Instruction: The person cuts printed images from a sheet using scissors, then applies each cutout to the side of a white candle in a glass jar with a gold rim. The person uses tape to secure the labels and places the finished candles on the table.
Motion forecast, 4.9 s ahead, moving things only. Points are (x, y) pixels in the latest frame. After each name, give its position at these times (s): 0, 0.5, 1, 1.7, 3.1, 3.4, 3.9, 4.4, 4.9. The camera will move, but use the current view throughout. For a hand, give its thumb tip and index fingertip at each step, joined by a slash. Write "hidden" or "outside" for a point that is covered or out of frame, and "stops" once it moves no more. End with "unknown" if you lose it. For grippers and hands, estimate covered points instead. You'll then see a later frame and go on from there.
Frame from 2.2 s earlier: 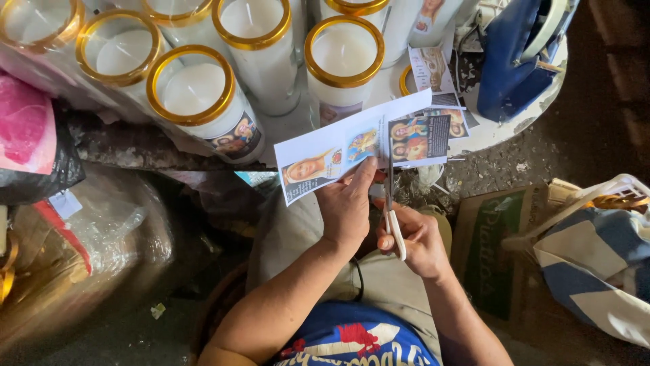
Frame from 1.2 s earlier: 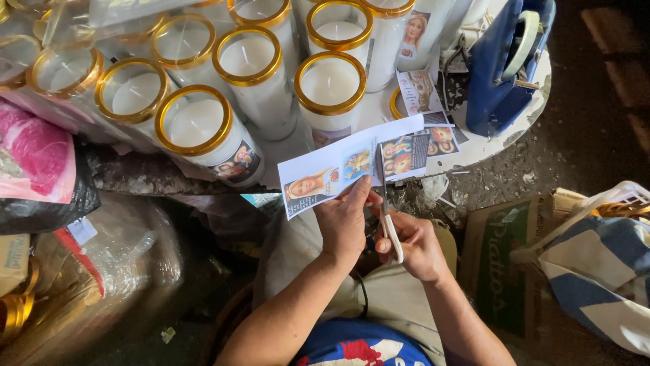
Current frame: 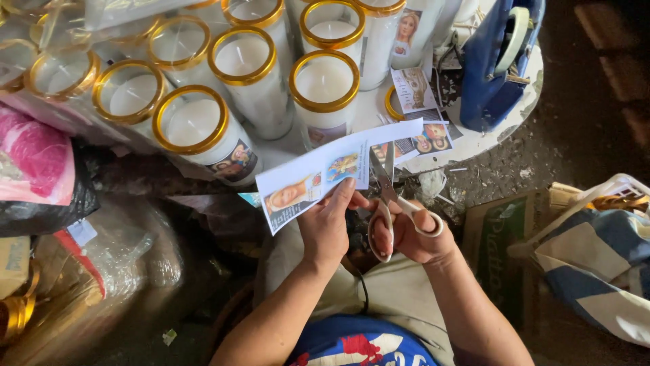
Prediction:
white-handled scissors: (391, 197) (382, 201) (366, 221) (395, 265) (403, 226) (451, 202) (428, 206) (378, 269) (377, 264)
printed paper with Virgin Mary picture: (291, 197) (270, 183) (269, 184) (312, 154) (316, 198) (322, 188) (328, 173) (325, 158) (330, 159)
light blue religious picture cutout: (343, 166) (326, 172) (327, 178) (364, 162) (374, 198) (377, 207) (357, 216) (340, 212) (343, 213)
white paper strip offcut: hidden hidden hidden hidden (441, 174) (503, 153) (472, 160) hidden hidden
left hand: (352, 177)/(361, 189) (336, 183)/(347, 199) (337, 186)/(339, 188) (365, 175)/(368, 199) (377, 207)/(382, 230) (385, 222)/(380, 224) (361, 214)/(358, 217) (346, 211)/(341, 211) (350, 211)/(347, 212)
right hand: (424, 211)/(365, 207) (434, 223)/(352, 206) (417, 247)/(354, 238) (422, 313)/(376, 281) (377, 257)/(381, 241) (412, 235)/(426, 199) (392, 240)/(406, 207) (377, 321)/(362, 275) (372, 307)/(359, 263)

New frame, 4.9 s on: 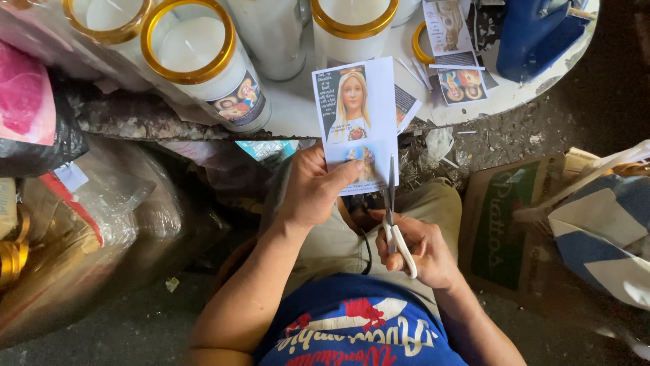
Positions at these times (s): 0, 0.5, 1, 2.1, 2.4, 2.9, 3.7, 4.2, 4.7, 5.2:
white-handled scissors: (391, 222) (389, 221) (393, 211) (388, 240) (387, 254) (409, 255) (395, 242) (389, 226) (393, 234) (393, 233)
printed paper with Virgin Mary picture: (350, 103) (348, 103) (363, 112) (376, 135) (380, 140) (388, 150) (397, 164) (392, 166) (386, 168) (397, 172)
light blue religious picture cutout: (361, 165) (361, 167) (371, 176) (332, 187) (330, 181) (333, 194) (341, 199) (326, 209) (322, 219) (338, 216)
left hand: (369, 163)/(366, 164) (367, 165)/(366, 163) (375, 175)/(374, 173) (340, 189)/(316, 193) (338, 185)/(304, 183) (336, 193)/(307, 191) (342, 207)/(339, 197) (351, 206)/(334, 198) (342, 200)/(359, 147) (348, 198)/(373, 165)
right hand: (385, 265)/(371, 221) (378, 261)/(373, 220) (376, 253)/(375, 222) (406, 284)/(368, 252) (426, 305)/(367, 267) (440, 309)/(392, 260) (409, 290)/(398, 273) (402, 273)/(377, 248) (399, 276)/(380, 239) (403, 283)/(381, 239)

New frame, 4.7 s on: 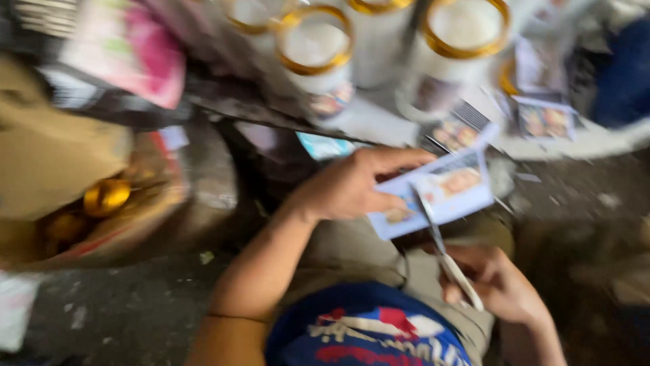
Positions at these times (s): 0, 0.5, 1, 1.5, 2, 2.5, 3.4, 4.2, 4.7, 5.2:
white-handled scissors: (442, 252) (443, 251) (442, 249) (455, 262) (463, 269) (505, 248) (514, 228) (520, 226) (529, 222) (582, 220)
printed paper with Virgin Mary picture: (454, 183) (464, 189) (465, 194) (529, 137) (625, 9) (555, 110) (526, 145) (536, 160) (525, 175) (507, 195)
light blue religious picture cutout: (396, 210) (403, 215) (406, 218) (456, 185) (481, 143) (506, 101) stops
left hand: (403, 205)/(431, 159) (408, 204)/(441, 178) (409, 207)/(441, 182) (456, 172)/(490, 138) (563, 66)/(589, 24) (530, 132)/(532, 116) (507, 163)/(507, 158) (517, 174)/(520, 173) (506, 184)/(510, 181) (487, 201)/(498, 187)
right hand: (440, 294)/(426, 254) (445, 301)/(428, 254) (442, 295)/(429, 256) (448, 302)/(441, 266) (455, 304)/(448, 273) (496, 295)/(477, 236) (485, 266)/(489, 219) (486, 262)/(494, 220) (490, 256)/(494, 225) (532, 247)/(550, 208)

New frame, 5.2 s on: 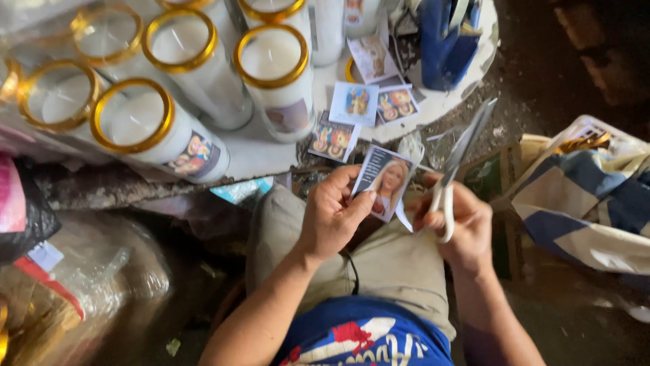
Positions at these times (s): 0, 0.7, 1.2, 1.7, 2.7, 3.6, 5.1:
white-handled scissors: (447, 179) (428, 174) (369, 244) (374, 236) (375, 228) (424, 104) (424, 101)
printed paper with Virgin Mary picture: (384, 182) (358, 207) (321, 185) (328, 183) (339, 205) (317, 180) (346, 218)
left hand: (371, 194)/(376, 178) (377, 225)/(372, 202) (333, 195)/(322, 216) (339, 194)/(332, 211) (350, 214)/(336, 232) (329, 186)/(330, 194) (215, 179)/(133, 176)
right hand: (421, 217)/(424, 177) (388, 197)/(408, 172) (371, 283)/(362, 245) (372, 275)/(364, 239) (371, 267)/(367, 236) (426, 113)/(447, 107) (358, 224)/(357, 222)

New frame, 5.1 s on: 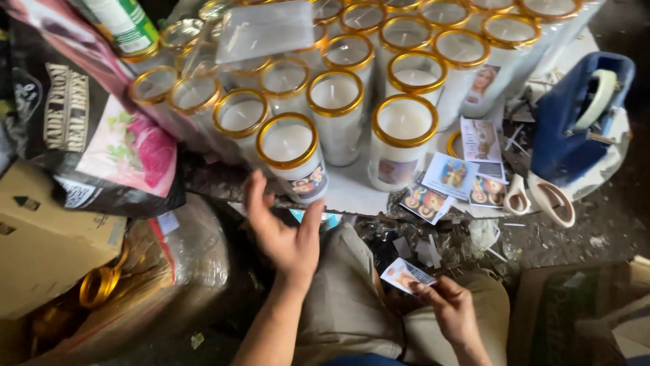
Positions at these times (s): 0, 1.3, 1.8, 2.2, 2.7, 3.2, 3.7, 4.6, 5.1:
printed paper with Virgin Mary picture: (408, 277) (405, 295) (400, 291) (447, 284) (366, 307) (332, 223) (413, 254) (333, 286) (330, 287)
white candle in gold-rimmed glass jar: (338, 118) (345, 125) (343, 103) (343, 168) (343, 262) (276, 203) (337, 241) (331, 283) (332, 279)
left hand: (322, 204)/(265, 183) (339, 125)/(345, 77) (332, 87)/(329, 75) unknown
right hand: (419, 287)/(418, 285) (414, 301)/(416, 306) (412, 299)/(418, 307) (429, 294)/(430, 280) (371, 293)/(363, 265) (332, 223)/(321, 210) (419, 264)/(415, 254) (342, 284)/(346, 273) (345, 285)/(347, 270)

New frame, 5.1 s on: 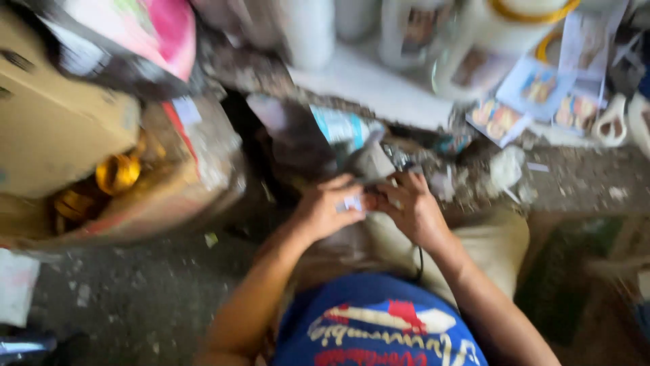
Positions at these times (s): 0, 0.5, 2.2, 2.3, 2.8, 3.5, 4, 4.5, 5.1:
printed paper with Virgin Mary picture: (357, 202) (365, 199) (371, 199) (371, 202) (374, 208) (380, 212) (369, 197) (368, 194) (360, 192)
white candle in gold-rimmed glass jar: (361, 195) (367, 199) (373, 197) (373, 200) (373, 200) (376, 201) (370, 193) (369, 192) (363, 189)
left hand: (362, 214)/(364, 188) (361, 214)/(360, 190) (364, 215)/(365, 190) (366, 217)/(367, 193) (368, 219)/(369, 198) (372, 222)/(378, 202) (365, 213)/(364, 186) (364, 211)/(364, 181) (355, 206)/(347, 184)
right hand: (374, 202)/(378, 187) outside (551, 188)/(572, 169) (525, 188)/(547, 166) (397, 201)/(406, 195) (393, 200)/(403, 204) (389, 212)/(403, 211) (387, 209)/(395, 182) outside

